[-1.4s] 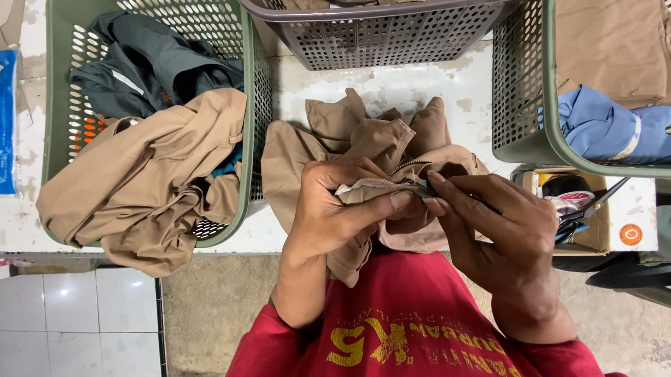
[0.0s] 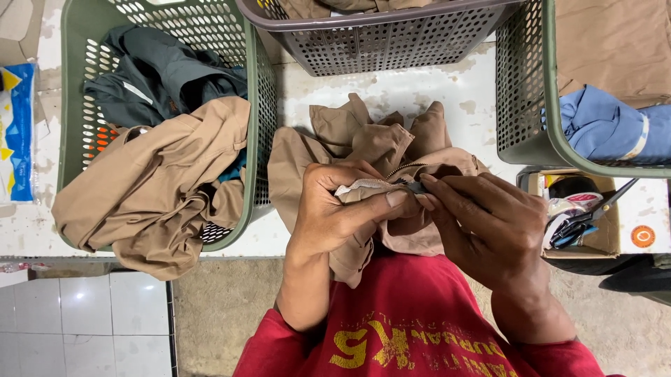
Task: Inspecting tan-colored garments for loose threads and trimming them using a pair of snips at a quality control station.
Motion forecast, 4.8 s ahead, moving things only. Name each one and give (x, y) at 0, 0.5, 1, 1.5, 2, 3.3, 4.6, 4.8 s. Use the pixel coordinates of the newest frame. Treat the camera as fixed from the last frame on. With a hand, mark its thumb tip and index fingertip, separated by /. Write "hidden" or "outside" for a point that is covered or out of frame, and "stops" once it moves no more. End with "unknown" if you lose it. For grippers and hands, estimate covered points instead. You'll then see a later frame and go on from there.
black thread snips: (421, 190) (421, 189) (423, 188) (456, 195) (436, 193) (440, 186) (421, 180) (421, 180)
left hand: (403, 195)/(394, 194) (401, 192)/(395, 193) (403, 193)/(399, 192) (397, 188)/(393, 188) (392, 186)/(391, 182) (387, 177)/(391, 180) stops
right hand: (430, 193)/(425, 185) (430, 192)/(424, 183) (429, 191)/(427, 183) (448, 192)/(447, 171) (419, 203)/(422, 161) (424, 187)/(421, 172) (417, 182)/(412, 168) (419, 181)/(412, 170)

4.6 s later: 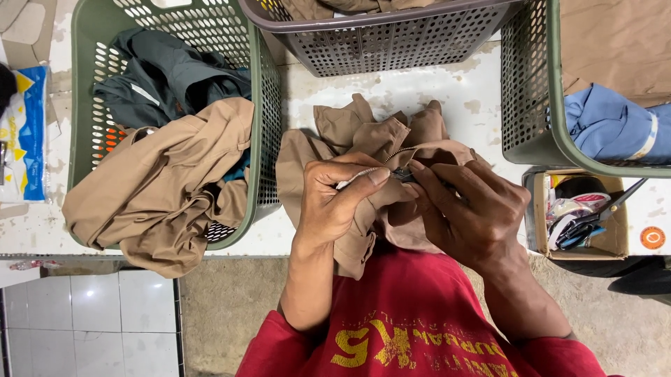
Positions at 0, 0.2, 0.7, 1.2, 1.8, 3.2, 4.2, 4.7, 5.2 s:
black thread snips: (419, 179) (420, 179) (454, 174) (446, 175) (451, 186) (451, 188) (444, 169) (441, 164) (452, 176)
left hand: (387, 174)/(391, 176) (387, 173)/(391, 176) (378, 166)/(380, 166) (394, 176)/(384, 164) (393, 183)/(386, 174) (355, 172)/(349, 166) (384, 160)/(353, 144) (377, 158)/(361, 157) (389, 170)/(388, 175)
right hand: (415, 181)/(411, 167) (417, 180)/(411, 169) (444, 158)/(430, 151) (402, 170)/(412, 153) (400, 167)/(403, 172) (417, 226)/(410, 213) (397, 166)/(402, 153) (394, 166)/(396, 148) (402, 177)/(404, 162)

